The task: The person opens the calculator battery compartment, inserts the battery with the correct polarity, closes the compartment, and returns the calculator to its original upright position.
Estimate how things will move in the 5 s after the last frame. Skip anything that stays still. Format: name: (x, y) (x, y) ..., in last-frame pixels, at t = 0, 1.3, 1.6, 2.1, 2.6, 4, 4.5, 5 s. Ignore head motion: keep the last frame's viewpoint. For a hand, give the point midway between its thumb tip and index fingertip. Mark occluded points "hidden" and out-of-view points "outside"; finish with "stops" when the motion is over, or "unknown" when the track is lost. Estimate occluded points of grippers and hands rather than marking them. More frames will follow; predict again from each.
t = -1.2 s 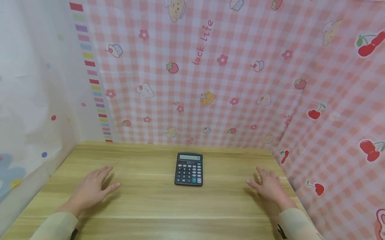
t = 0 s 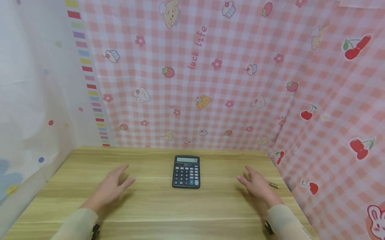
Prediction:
left hand: (133, 169) (157, 169) (163, 167) (168, 165) (171, 166) stops
right hand: (239, 169) (226, 165) (221, 165) (212, 165) (204, 166) (199, 168) stops

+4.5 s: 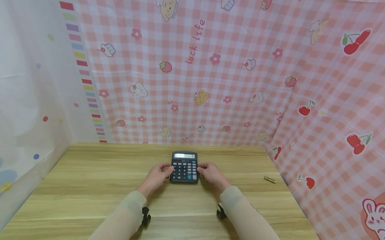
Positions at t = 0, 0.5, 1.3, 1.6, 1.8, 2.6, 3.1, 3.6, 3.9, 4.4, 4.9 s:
left hand: (172, 163) (170, 164) (171, 166) (171, 166) (170, 166) (168, 167) (167, 170) stops

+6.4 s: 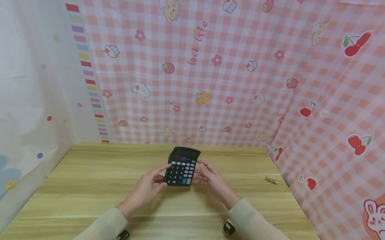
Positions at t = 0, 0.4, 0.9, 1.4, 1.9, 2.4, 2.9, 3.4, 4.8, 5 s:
black desktop calculator: (182, 167) (183, 171) (183, 174) (184, 173) (184, 177) (181, 179) (179, 183) (178, 186) (180, 190) (179, 190)
left hand: (169, 172) (171, 176) (172, 179) (172, 182) (168, 180) (166, 178) (165, 179) (170, 184) (178, 188) (177, 188)
right hand: (197, 160) (200, 160) (201, 162) (199, 163) (198, 167) (195, 167) (193, 169) (192, 171) stops

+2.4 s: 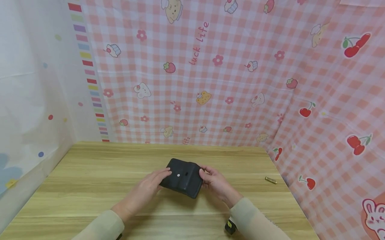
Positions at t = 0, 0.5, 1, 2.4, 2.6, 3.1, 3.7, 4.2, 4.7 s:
black desktop calculator: (182, 178) (180, 182) (179, 185) (180, 189) (180, 189) (178, 185) stops
left hand: (167, 177) (165, 178) (171, 183) (178, 187) (178, 187) (175, 182) (173, 178) stops

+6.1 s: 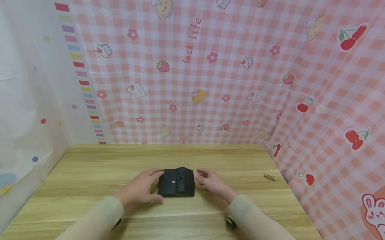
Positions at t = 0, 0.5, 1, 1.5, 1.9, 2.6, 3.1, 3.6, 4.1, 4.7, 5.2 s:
left hand: (164, 181) (163, 183) (170, 181) (172, 181) (172, 182) (171, 181) stops
right hand: (195, 171) (192, 174) (186, 178) (181, 180) (180, 181) (179, 184) stops

